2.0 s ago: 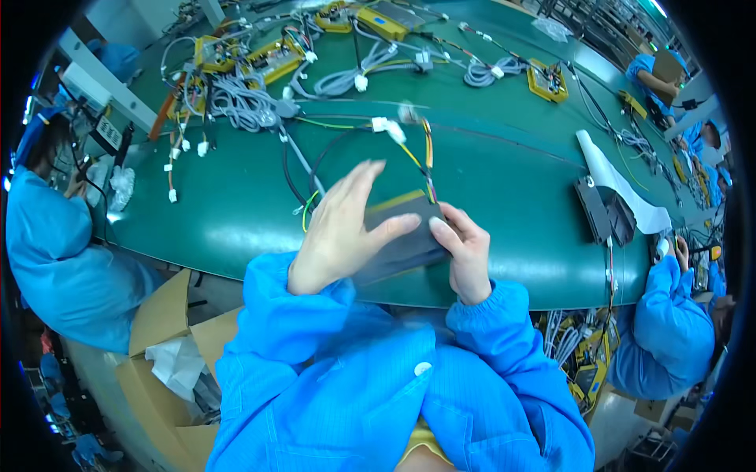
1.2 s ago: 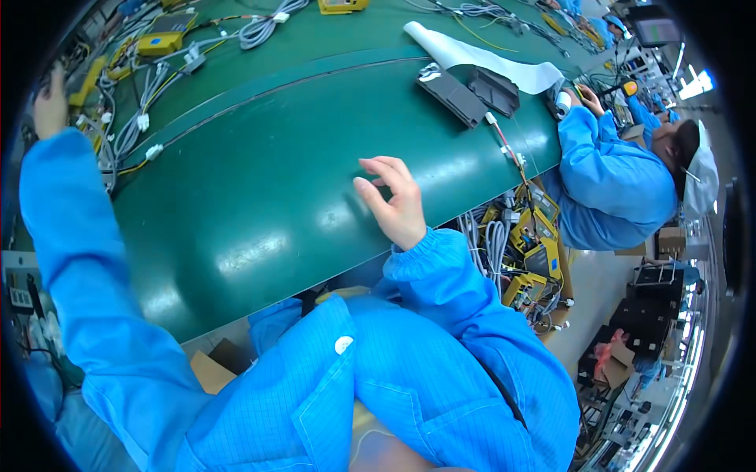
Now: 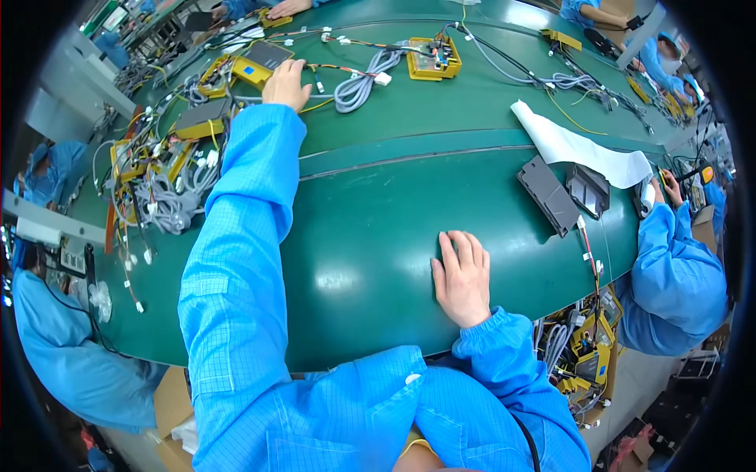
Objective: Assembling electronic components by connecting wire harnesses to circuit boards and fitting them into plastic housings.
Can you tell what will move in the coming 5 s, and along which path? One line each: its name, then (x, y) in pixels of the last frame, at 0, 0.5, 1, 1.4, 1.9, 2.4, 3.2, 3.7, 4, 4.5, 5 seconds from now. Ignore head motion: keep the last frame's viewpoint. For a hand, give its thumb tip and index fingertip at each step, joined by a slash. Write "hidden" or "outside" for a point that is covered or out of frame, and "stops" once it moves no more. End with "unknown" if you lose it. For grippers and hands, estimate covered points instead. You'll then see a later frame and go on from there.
yellow housing with circuit board and wires: hidden hidden (300, 74) (303, 231) (303, 266) (317, 249) (350, 271) (345, 288) (323, 319) (329, 332) (321, 337)
left hand: (311, 84)/(302, 63) (299, 61)/(294, 60) outside/(228, 25) (383, 299)/(368, 308) (270, 271)/(262, 281) (289, 225)/(258, 203) (269, 265)/(286, 250) (312, 253)/(265, 241) (329, 288)/(297, 250) (310, 297)/(292, 290) (318, 304)/(312, 284)
right hand: (440, 263)/(447, 235) (428, 261)/(437, 233) (436, 255)/(445, 235) (461, 245)/(460, 246) (425, 264)/(422, 253) outside (330, 219)/(288, 230) (296, 224)/(287, 216) (321, 264)/(325, 265) (316, 249)/(294, 255) (370, 282)/(366, 279)

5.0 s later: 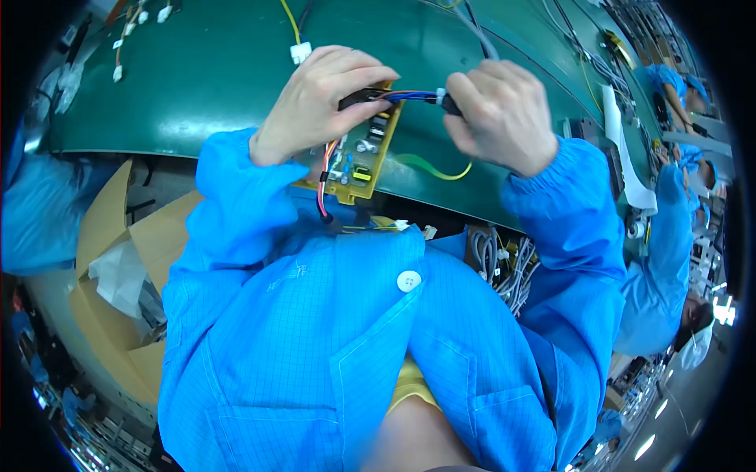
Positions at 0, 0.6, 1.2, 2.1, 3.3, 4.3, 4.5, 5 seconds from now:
yellow housing with circuit board and wires: (348, 147) (355, 144) (357, 139) (363, 153) (362, 157) (363, 161) (361, 150) (377, 88)
left hand: (379, 102)/(391, 75) (386, 109)/(402, 66) (388, 96)/(406, 60) (394, 119)/(404, 86) (392, 123)/(388, 100) (389, 126)/(389, 106) (389, 107)/(384, 88) (389, 29)/(373, 25)
right hand: (458, 106)/(464, 99) (461, 130)/(449, 99) (435, 91)/(440, 77) (410, 90)/(428, 120) (440, 133)/(425, 110) (427, 137)/(422, 107) (417, 109)/(407, 81) (352, 173)/(371, 149)

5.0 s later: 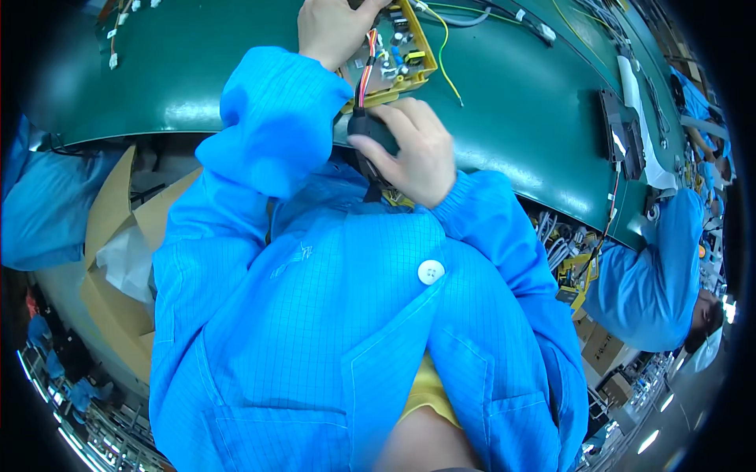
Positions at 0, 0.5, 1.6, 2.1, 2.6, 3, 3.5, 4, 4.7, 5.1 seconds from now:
yellow housing with circuit board and wires: (384, 53) (372, 51) (372, 49) (377, 48) (369, 45) (368, 49) stops
dark gray plastic cover: (613, 124) (613, 124) (613, 124) (613, 124) (613, 124) (611, 123) (599, 118) (594, 124) (595, 132) (595, 132)
left hand: outside (393, 112)/(403, 76) (392, 102)/(391, 95) (396, 103)/(389, 101) (356, 81)/(371, 35) (357, 79)/outside (371, 93)/outside (369, 90)/outside (371, 91)/(375, 3) (362, 90)/(376, 10)
right hand: (363, 140)/(382, 114) (451, 104)/(443, 91) (448, 102)/(433, 88) (440, 103)/(446, 98) (441, 126)/(445, 103) (599, 129)/(616, 125) (594, 132)/(612, 98) (577, 114)/(601, 98) (606, 123)/(610, 117) (628, 154)/(653, 152)

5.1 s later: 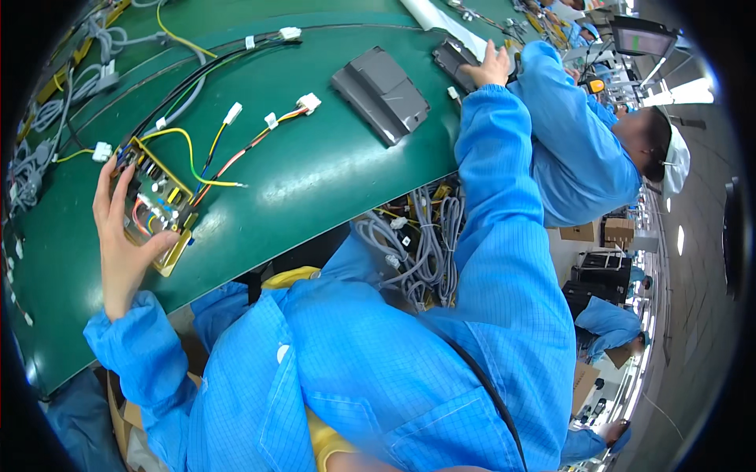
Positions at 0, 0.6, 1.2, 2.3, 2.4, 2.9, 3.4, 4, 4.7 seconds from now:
yellow housing with circuit board and wires: (154, 204) (160, 197) (178, 203) (195, 183) (200, 193) (232, 175) (239, 175) stops
dark gray plastic cover: (458, 63) (419, 39) (149, 189) (148, 195) (158, 199) (179, 188) (179, 199) (182, 197) (177, 186)
left hand: (171, 235)/(133, 164) (195, 212)/(134, 154) (204, 197)/(143, 150) (233, 176)/(186, 149) (229, 192)/(197, 167) (212, 186)/(181, 111) (224, 187)/(162, 121) (230, 183)/(168, 122) (231, 182)/(165, 121)
right hand: (463, 66)/(487, 44) (409, 59)/(390, 48) (222, 64)/(215, 63) (192, 144)/(187, 94) (201, 148)/(194, 96) (217, 147)/(206, 90) (226, 150)/(196, 114) (231, 150)/(196, 120) (230, 145)/(203, 115)

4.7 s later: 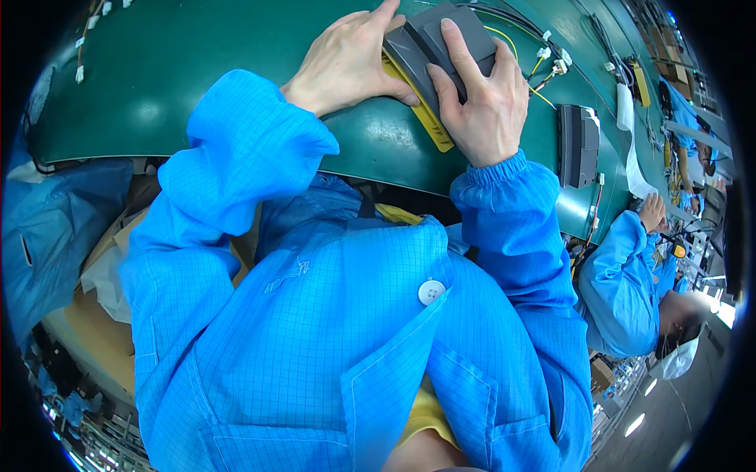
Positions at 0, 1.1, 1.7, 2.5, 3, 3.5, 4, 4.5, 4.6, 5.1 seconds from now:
yellow housing with circuit board and wires: (428, 94) (428, 105) (447, 80) (471, 92) (414, 114) (415, 96) (396, 80) (391, 77) stops
dark gray plastic cover: (439, 61) (444, 87) (450, 84) (458, 122) (423, 89) (442, 75) (434, 79) (431, 74) stops
left hand: (409, 97)/outside (506, 39)/outside (462, 74)/(433, 34) (431, 106)/(403, 31) (402, 31)/(401, 45) (387, 42)/(422, 26) (390, 40)/(416, 34) (376, 30)/(405, 21) (378, 29)/(407, 20) (390, 31)/(422, 19)
right hand: (436, 67)/(443, 24) (421, 68)/(486, 10) (433, 108)/(512, 65) (493, 170)/(513, 119) (524, 109)/(540, 83) (434, 77)/(462, 18) (445, 38)/(455, 16) (433, 31)/(476, 6) (432, 30)/(479, 4) (424, 32)/(471, 3)

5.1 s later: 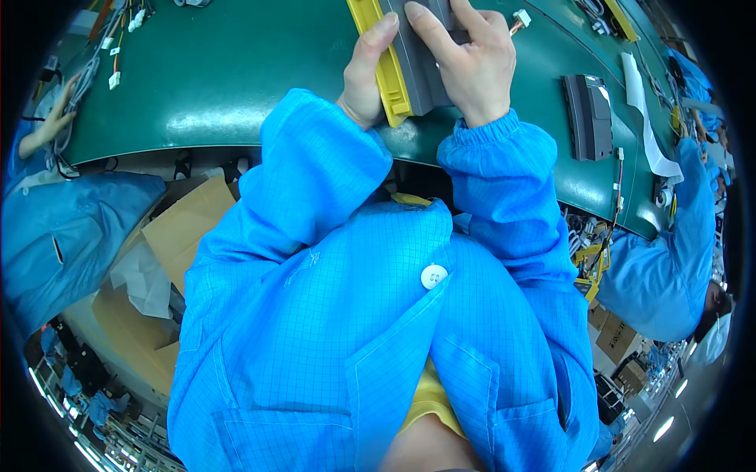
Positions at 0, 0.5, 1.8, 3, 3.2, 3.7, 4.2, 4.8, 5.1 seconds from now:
yellow housing with circuit board and wires: (390, 59) (397, 68) (382, 41) (387, 20) (401, 28) (410, 50) (452, 55) (455, 78) (435, 58)
dark gray plastic cover: (425, 53) (431, 56) (402, 34) (402, 40) (404, 55) (410, 71) (427, 79) (433, 113) (406, 77)
left hand: (381, 18)/(413, 7) (431, 61)/(439, 40) (401, 11)/outside (419, 64)/(368, 17) (414, 62)/(379, 15) (363, 65)/(361, 36) (369, 74)/(349, 49) (455, 112)/(452, 34) (435, 24)/(412, 14)
right hand: (413, 16)/outside (422, 37)/outside (382, 56)/outside outside/(450, 0) (441, 7)/(449, 20) (465, 85)/(474, 37) (468, 108)/(513, 48) (451, 126)/(487, 60) (448, 83)/(482, 16)

